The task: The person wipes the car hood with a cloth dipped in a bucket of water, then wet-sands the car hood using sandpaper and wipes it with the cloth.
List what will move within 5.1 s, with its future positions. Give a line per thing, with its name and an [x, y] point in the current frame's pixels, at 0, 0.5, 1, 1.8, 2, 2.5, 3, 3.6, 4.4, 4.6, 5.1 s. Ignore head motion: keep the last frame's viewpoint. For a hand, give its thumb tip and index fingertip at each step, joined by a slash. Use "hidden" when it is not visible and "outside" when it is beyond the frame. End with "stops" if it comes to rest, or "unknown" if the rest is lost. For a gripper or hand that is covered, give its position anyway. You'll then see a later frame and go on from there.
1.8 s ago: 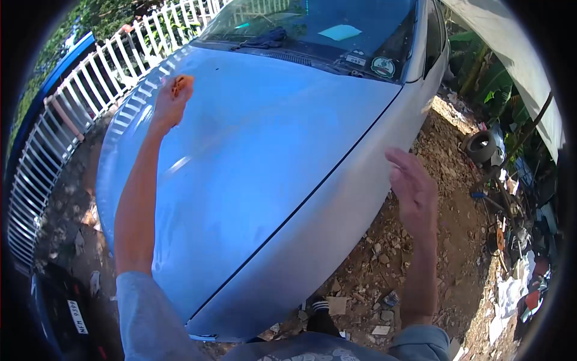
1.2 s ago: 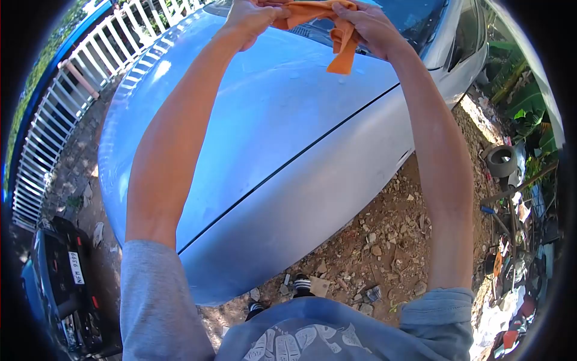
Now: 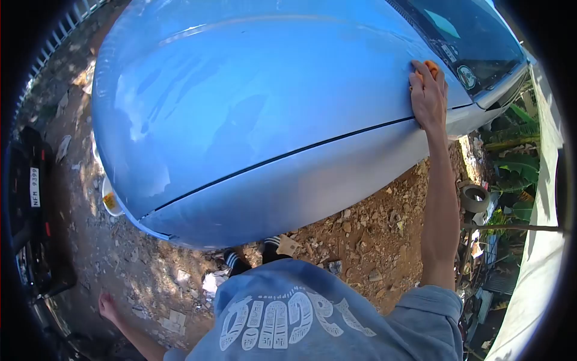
orange cloth: [429, 70] [123, 191] [444, 74] [121, 90] [127, 178] [436, 54] outside [359, 11] [389, 28] outside outside
left hand: [99, 290]/[99, 286] [115, 241]/[111, 232] [114, 207]/[124, 190] [126, 208]/[135, 188] [123, 214]/[130, 192] [118, 210]/[131, 191] [123, 215]/[135, 196] [134, 201]/[145, 190] [123, 218]/[134, 206] [126, 223]/[136, 211] [131, 211]/[141, 203]
right hand: [413, 73]/[416, 62] [118, 204]/[115, 194] [443, 64]/[459, 51] [124, 121]/[120, 108] [119, 198]/[112, 193] [428, 46]/[433, 34] [326, 2]/outside [106, 158]/[105, 154] [376, 5]/outside outside [105, 91]/[103, 88]

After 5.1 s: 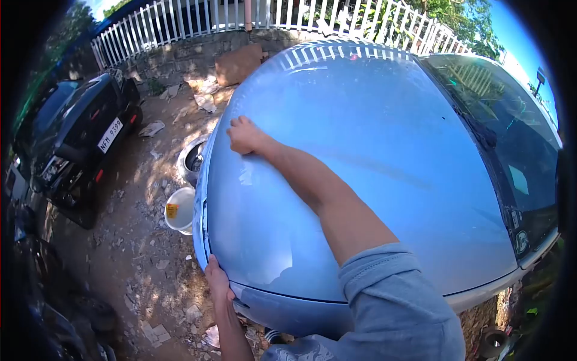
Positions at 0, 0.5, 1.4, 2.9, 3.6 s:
orange cloth: [463, 148] [470, 152] [333, 80] [294, 77] [203, 221]
left hand: [208, 255]/[220, 254] [202, 256]/[213, 254] [202, 258]/[216, 255] [200, 262]/[212, 260] [216, 255]/[232, 258]
right hand: [239, 141]/[237, 135] [465, 142]/[471, 132] [318, 89]/[325, 79] [285, 83]/[290, 77] [214, 230]/[210, 233]

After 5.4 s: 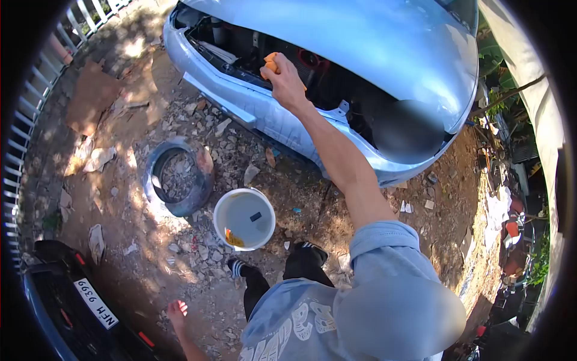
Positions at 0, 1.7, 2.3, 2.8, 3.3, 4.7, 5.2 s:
orange cloth: [272, 63] [278, 136] [383, 30] hidden hidden outside outside
left hand: [176, 302]/[177, 303] [124, 171]/[124, 168] outside unknown
right hand: [274, 79]/[263, 70] [309, 118]/[314, 111] [387, 14]/[403, 19] unknown

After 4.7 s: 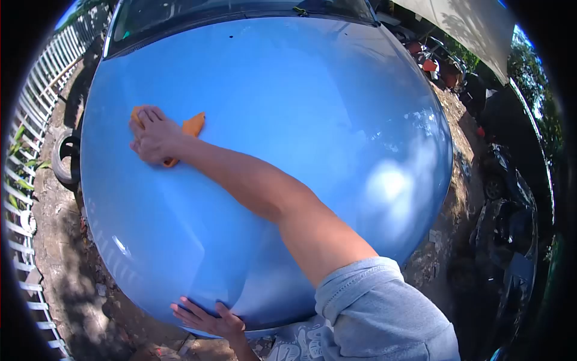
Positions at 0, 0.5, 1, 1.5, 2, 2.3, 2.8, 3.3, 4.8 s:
orange cloth: [169, 137] [382, 119] [348, 103] [210, 195] [421, 221] [309, 150] [374, 194] [285, 248] [407, 239]
left hand: [218, 303]/[184, 297] [195, 304]/[165, 292] [199, 302]/[165, 291] [193, 302]/[163, 292] [166, 300]/[134, 286] [165, 299]/[135, 286] [162, 296]/[136, 283] [162, 298]/[137, 284] [383, 305]/[378, 299]
right hand: [138, 136]/[138, 115] [391, 102]/[398, 95] [326, 84]/[324, 69] [184, 213]/[176, 181] [428, 189]/[436, 183] [281, 160]/[284, 132] [377, 194]/[387, 173] [265, 281]/[287, 260] [418, 242]/[416, 240]

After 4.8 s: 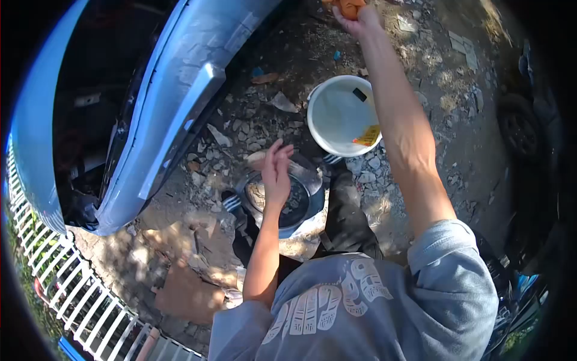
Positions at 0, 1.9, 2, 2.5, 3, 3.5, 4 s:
orange cloth: [347, 7] hidden hidden [28, 208] [28, 208] [28, 208] [31, 201]
yellow sandpaper sheet: [367, 136] hidden hidden [34, 205] [31, 212] [34, 220] [32, 214]

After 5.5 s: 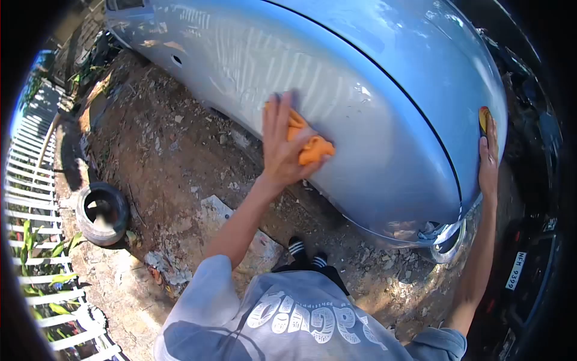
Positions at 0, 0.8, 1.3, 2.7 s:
orange cloth: [305, 140] [459, 31] outside outside
yellow sandpaper sheet: [485, 121] [459, 80] [500, 108] outside
left hand: [325, 146]/[311, 125] [450, 30]/[463, 27] [391, 5]/outside outside
right hand: [483, 137]/[488, 118] [463, 88]/[466, 69] [494, 108]/[496, 102] [379, 8]/outside

